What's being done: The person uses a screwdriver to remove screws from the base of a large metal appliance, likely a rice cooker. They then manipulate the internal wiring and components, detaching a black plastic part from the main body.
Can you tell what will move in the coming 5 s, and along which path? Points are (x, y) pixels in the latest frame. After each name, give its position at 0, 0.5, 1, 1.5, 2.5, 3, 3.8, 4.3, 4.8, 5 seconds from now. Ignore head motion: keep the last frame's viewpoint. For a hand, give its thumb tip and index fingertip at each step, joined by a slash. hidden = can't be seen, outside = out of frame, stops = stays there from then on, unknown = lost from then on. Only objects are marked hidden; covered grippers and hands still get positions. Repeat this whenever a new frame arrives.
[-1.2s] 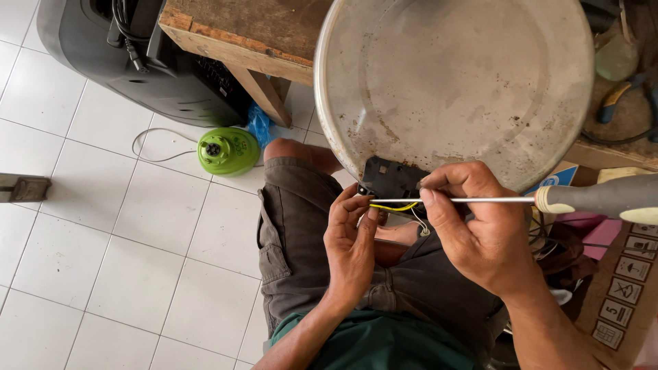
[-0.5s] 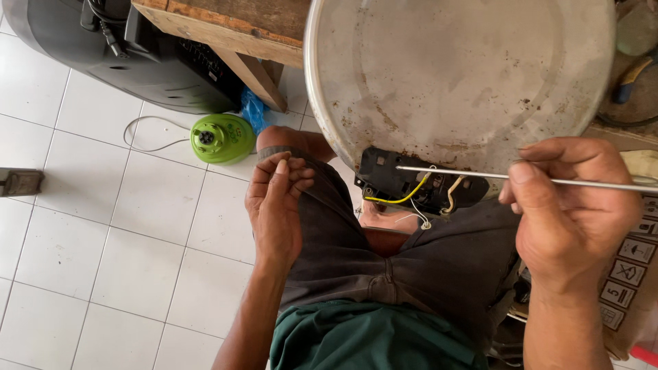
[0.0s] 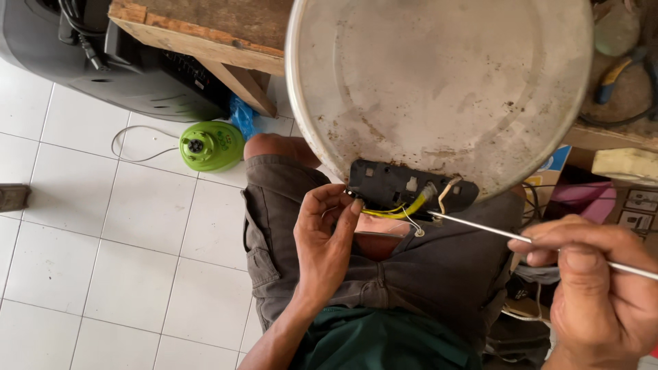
long screwdriver with grey and cream handle: (550, 245) (602, 291) (593, 287) (576, 270) (544, 281) (521, 261) (490, 263) (542, 287) (556, 223) (561, 198)
large round metal cooker body: (438, 82) (438, 82) (438, 82) (436, 83) (432, 87) (435, 88) (430, 87) (435, 74) (451, 56) (446, 53)
black plastic panel with wires: (411, 189) (412, 189) (405, 187) (399, 185) (390, 187) (370, 175) (369, 174) (362, 154) (368, 133) (367, 129)
thin metal bracket strip: hidden (389, 213) (385, 212) (381, 210) (371, 211) (351, 197) (349, 197) (341, 179) (347, 158) (346, 156)
left hand: (357, 211)/(344, 196) (425, 230)/(419, 204) (420, 233)/(400, 201) (439, 220)/(394, 183) (431, 233)/(396, 205) (415, 221)/(382, 188) (409, 216)/(385, 193) (394, 207)/(378, 183) (405, 185)/(383, 159) (402, 189)/(380, 162)
right hand: (577, 251)/(550, 242) (546, 259)/(525, 258) (532, 255)/(515, 252) (505, 266)/(537, 198) outside/(648, 316) outside/(643, 359) outside/(613, 346) outside/(603, 338) (654, 221)/(594, 201) (598, 210)/(559, 164)

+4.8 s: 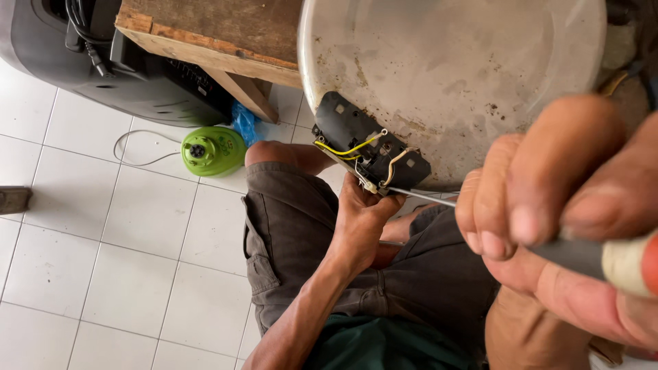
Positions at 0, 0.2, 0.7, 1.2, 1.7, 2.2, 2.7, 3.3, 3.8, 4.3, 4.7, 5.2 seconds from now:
long screwdriver with grey and cream handle: (550, 249) (555, 224) (542, 217) (537, 222) (545, 226) (536, 217) (537, 172) (543, 219) (544, 242) (552, 255) (539, 207) (525, 231)
thin metal bracket strip: (349, 169) (347, 166) (346, 169) (346, 171) (346, 170) (345, 170) (346, 176) (344, 182) (342, 185) (338, 195) stops
left hand: (405, 196)/(383, 169) (403, 199)/(381, 173) (402, 197)/(380, 171) (398, 201)/(381, 172) (380, 205)/(375, 176) (377, 197)/(372, 177) (376, 203)/(373, 173) (375, 199)/(369, 173) (373, 201)/(354, 195) (375, 205)/(354, 199) (377, 201)/(358, 191) (378, 204)/(357, 196)
right hand: (640, 252)/(585, 228) (589, 237)/(553, 191) (614, 257)/(545, 172) (657, 232)/(508, 216) outside/(497, 179) (409, 186)/(411, 172) (417, 187)/(427, 175) (434, 205)/(436, 186) (440, 215)/(443, 191) (446, 221)/(452, 202) (436, 196)/(431, 168) (402, 199)/(401, 192)

